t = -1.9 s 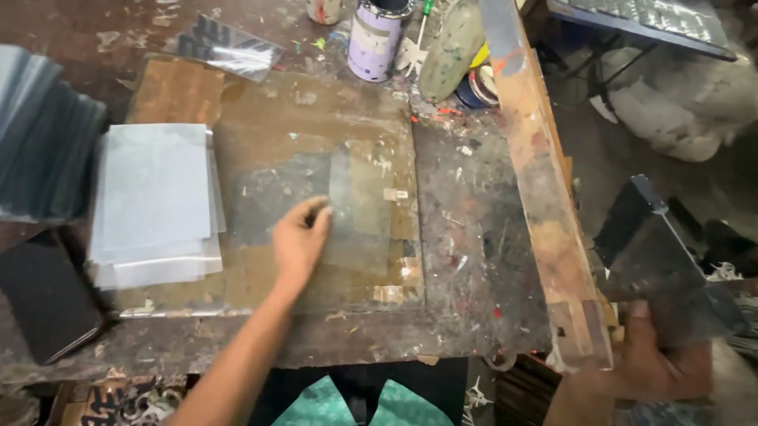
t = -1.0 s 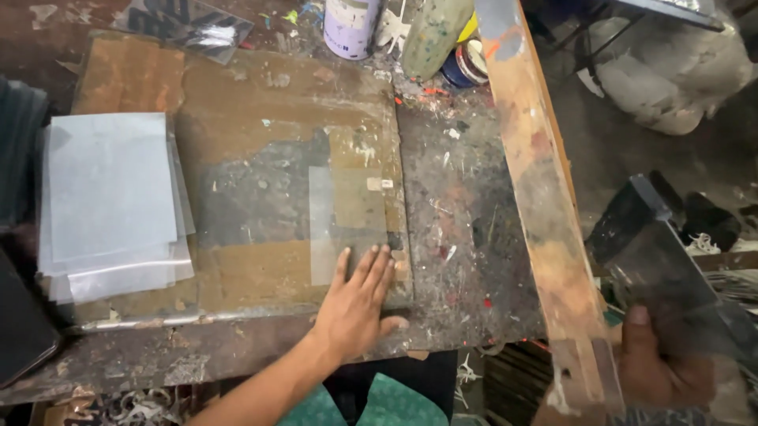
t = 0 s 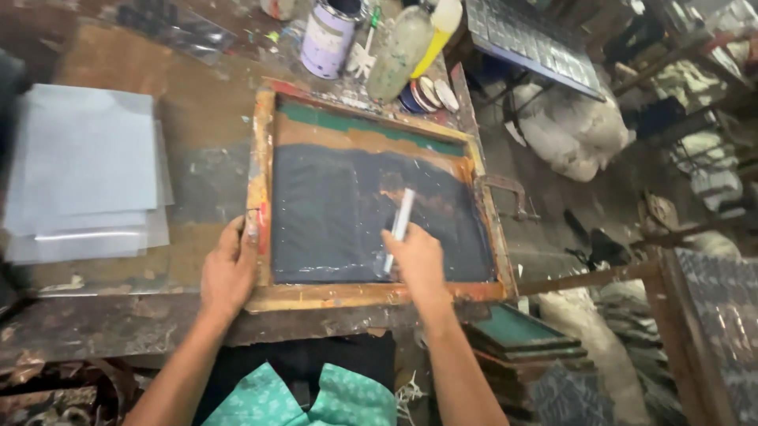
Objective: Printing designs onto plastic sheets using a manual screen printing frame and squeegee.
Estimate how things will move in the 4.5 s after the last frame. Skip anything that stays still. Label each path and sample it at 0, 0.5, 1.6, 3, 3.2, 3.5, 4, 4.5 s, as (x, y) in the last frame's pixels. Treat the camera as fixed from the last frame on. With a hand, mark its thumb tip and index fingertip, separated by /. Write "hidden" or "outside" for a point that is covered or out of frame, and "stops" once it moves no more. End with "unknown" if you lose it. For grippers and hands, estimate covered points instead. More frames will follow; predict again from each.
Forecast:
wooden screen printing frame: (377, 204) (386, 207) (385, 202) hidden hidden (485, 161) (494, 170) (370, 193)
flat metal squeegee: (399, 228) (404, 280) (325, 291) hidden hidden (564, 214) (560, 211) (407, 256)
clear plastic sheet: hidden hidden hidden (127, 163) (190, 166) (306, 181) (325, 192) hidden
left hand: (252, 230)/(245, 218) (279, 259)/(252, 233) (265, 274)/(243, 242) (187, 211)/(138, 166) (207, 226)/(206, 193) (354, 259)/(341, 214) (366, 297)/(359, 250) (244, 230)/(239, 217)
right hand: (393, 232)/(402, 234) (429, 301)/(417, 273) (359, 311)/(339, 284) unknown

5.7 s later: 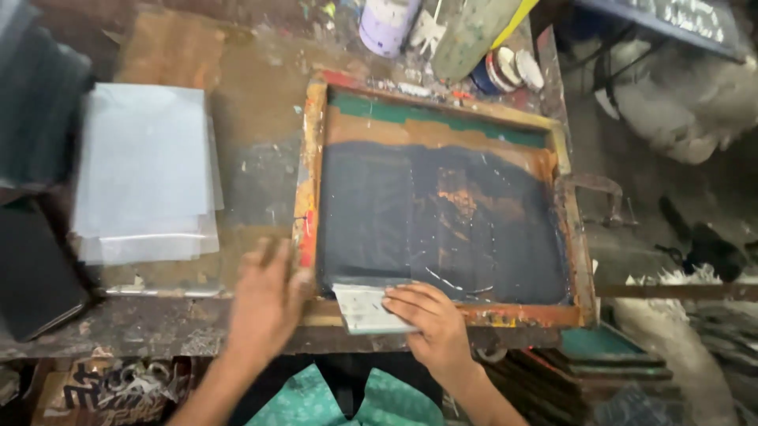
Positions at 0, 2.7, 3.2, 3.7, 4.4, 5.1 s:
wooden screen printing frame: (438, 207) (579, 159) (596, 171) (609, 181) (441, 207) (439, 199)
flat metal squeegee: (373, 308) (681, 258) (696, 256) (709, 254) (429, 285) (374, 266)
clear plastic sheet: hidden (355, 162) (379, 192) outside stops
left hand: (305, 275)/(285, 241) (402, 235)/(382, 187) (414, 313)/(404, 252) (430, 309)/(427, 254) (317, 242)/(287, 214) (348, 295)/(356, 272)
right hand: (411, 330)/(388, 301) (653, 306)/(654, 299) unknown

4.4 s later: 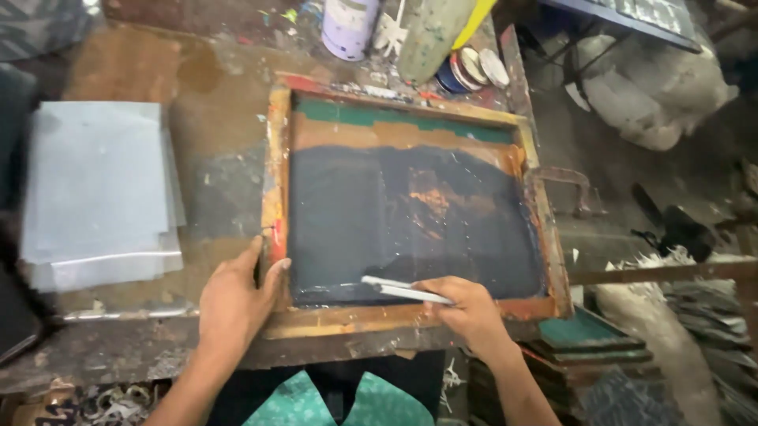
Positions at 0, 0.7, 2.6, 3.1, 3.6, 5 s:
wooden screen printing frame: (409, 211) (407, 202) (551, 156) (530, 168) (454, 174) (407, 215)
flat metal squeegee: (406, 290) (348, 278) (642, 230) (644, 241) (498, 251) (350, 315)
clear plastic sheet: hidden hidden (233, 188) (339, 171) (28, 30) (28, 30)
left hand: (285, 261)/(252, 234) (324, 311)/(330, 286) (229, 263)/(237, 222) (401, 249)/(377, 199) (346, 274)/(344, 228) (271, 283)/(244, 255)
right hand: (431, 307)/(422, 282) (378, 296)/(355, 274) (661, 309)/(667, 291) (622, 294)/(638, 273) (505, 282)/(510, 257) (391, 335)/(365, 308)

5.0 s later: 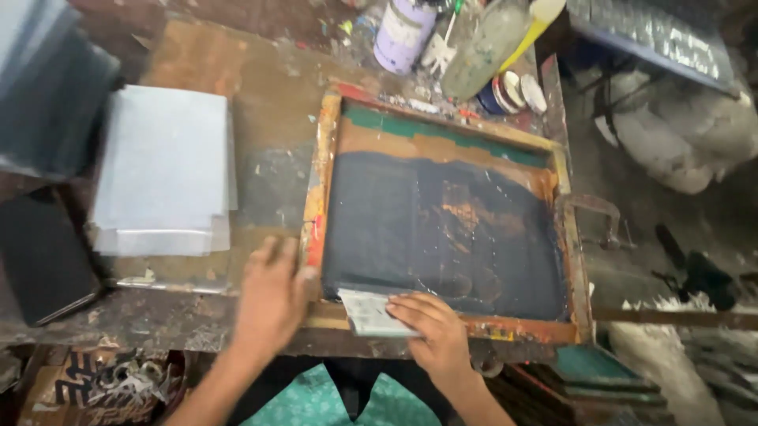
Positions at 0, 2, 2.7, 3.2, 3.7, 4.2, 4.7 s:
wooden screen printing frame: (444, 225) (576, 182) (563, 216) (553, 197) (485, 197) (444, 219) (444, 215)
flat metal squeegee: (377, 312) (671, 274) (666, 292) (655, 281) (523, 267) (411, 292) (377, 209)
clear plastic sheet: hidden (275, 173) (375, 224) (376, 222) (377, 191) hidden hidden
left hand: (309, 270)/(288, 240) (290, 248)/(302, 208) (418, 335)/(412, 271) (405, 310)/(407, 263) (369, 269)/(370, 215) (318, 251)/(294, 227) (363, 229)/(362, 206)
right hand: (413, 338)/(392, 308) (603, 372)/(590, 362) (635, 326)/(638, 309) (635, 314)/(641, 305) (532, 290)/(540, 269) (436, 309)/(424, 288) (400, 235)/(386, 209)

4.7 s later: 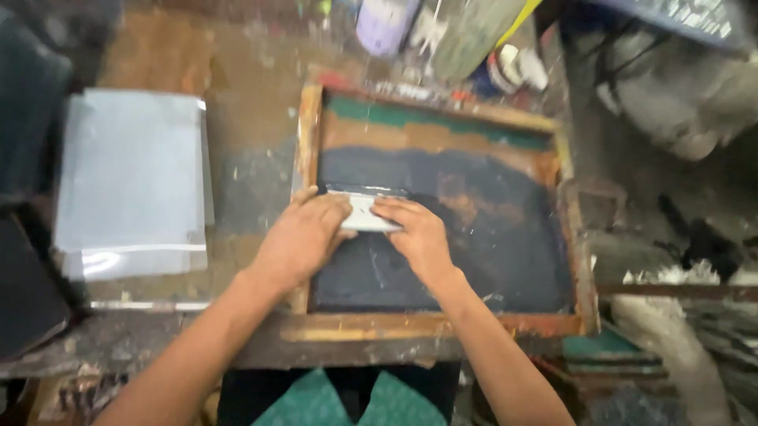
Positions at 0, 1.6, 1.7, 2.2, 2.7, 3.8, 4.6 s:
wooden screen printing frame: (438, 213) hidden (582, 145) (558, 184) (563, 205) (437, 222) (433, 225)
flat metal squeegee: (364, 211) hidden (674, 261) (673, 287) (687, 303) (363, 191) (361, 328)
clear plastic sheet: hidden (212, 84) (115, 28) (51, 6) (51, 6) hidden hidden
clear plastic sheet: hidden hidden hidden (305, 216) (355, 211) hidden hidden
left hand: (349, 235)/(347, 208) (175, 168)/(167, 165) (163, 173)/(130, 150) (333, 308)/(339, 263) (408, 315)/(399, 251) (351, 213)/(344, 187) (291, 295)/(265, 260)

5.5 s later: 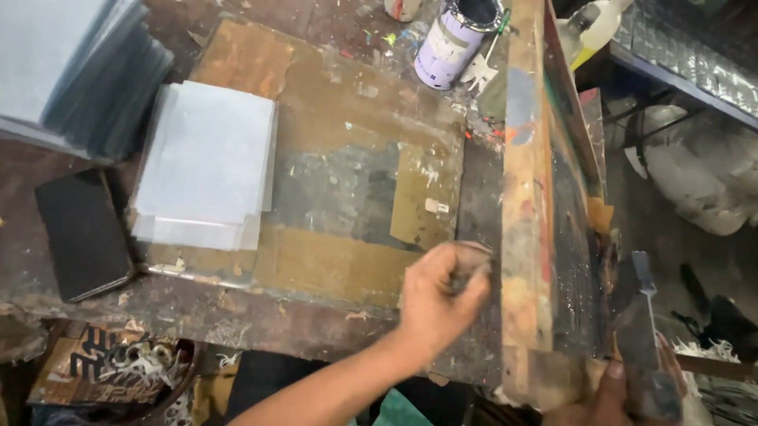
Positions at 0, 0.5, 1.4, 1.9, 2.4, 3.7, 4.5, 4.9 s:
wooden screen printing frame: hidden hidden (464, 242) (456, 249) (432, 252) stops
flat metal squeegee: hidden hidden (559, 309) (549, 300) (553, 306) (591, 314) (560, 303) (550, 255)
paint-stained grey-green bottle: (523, 67) (523, 67) (523, 67) (523, 67) (523, 67) (532, 140) (541, 55) (576, 63)
clear plastic sheet: hidden (478, 187) outside outside outside outside hidden hidden
left hand: (497, 284)/(490, 269) (409, 241)/(411, 233) (352, 283)/(320, 251) (378, 245)/(360, 212) (530, 99)/(523, 51) (511, 179)/(553, 185) (533, 75)/(531, 19) (502, 167)/(503, 101)

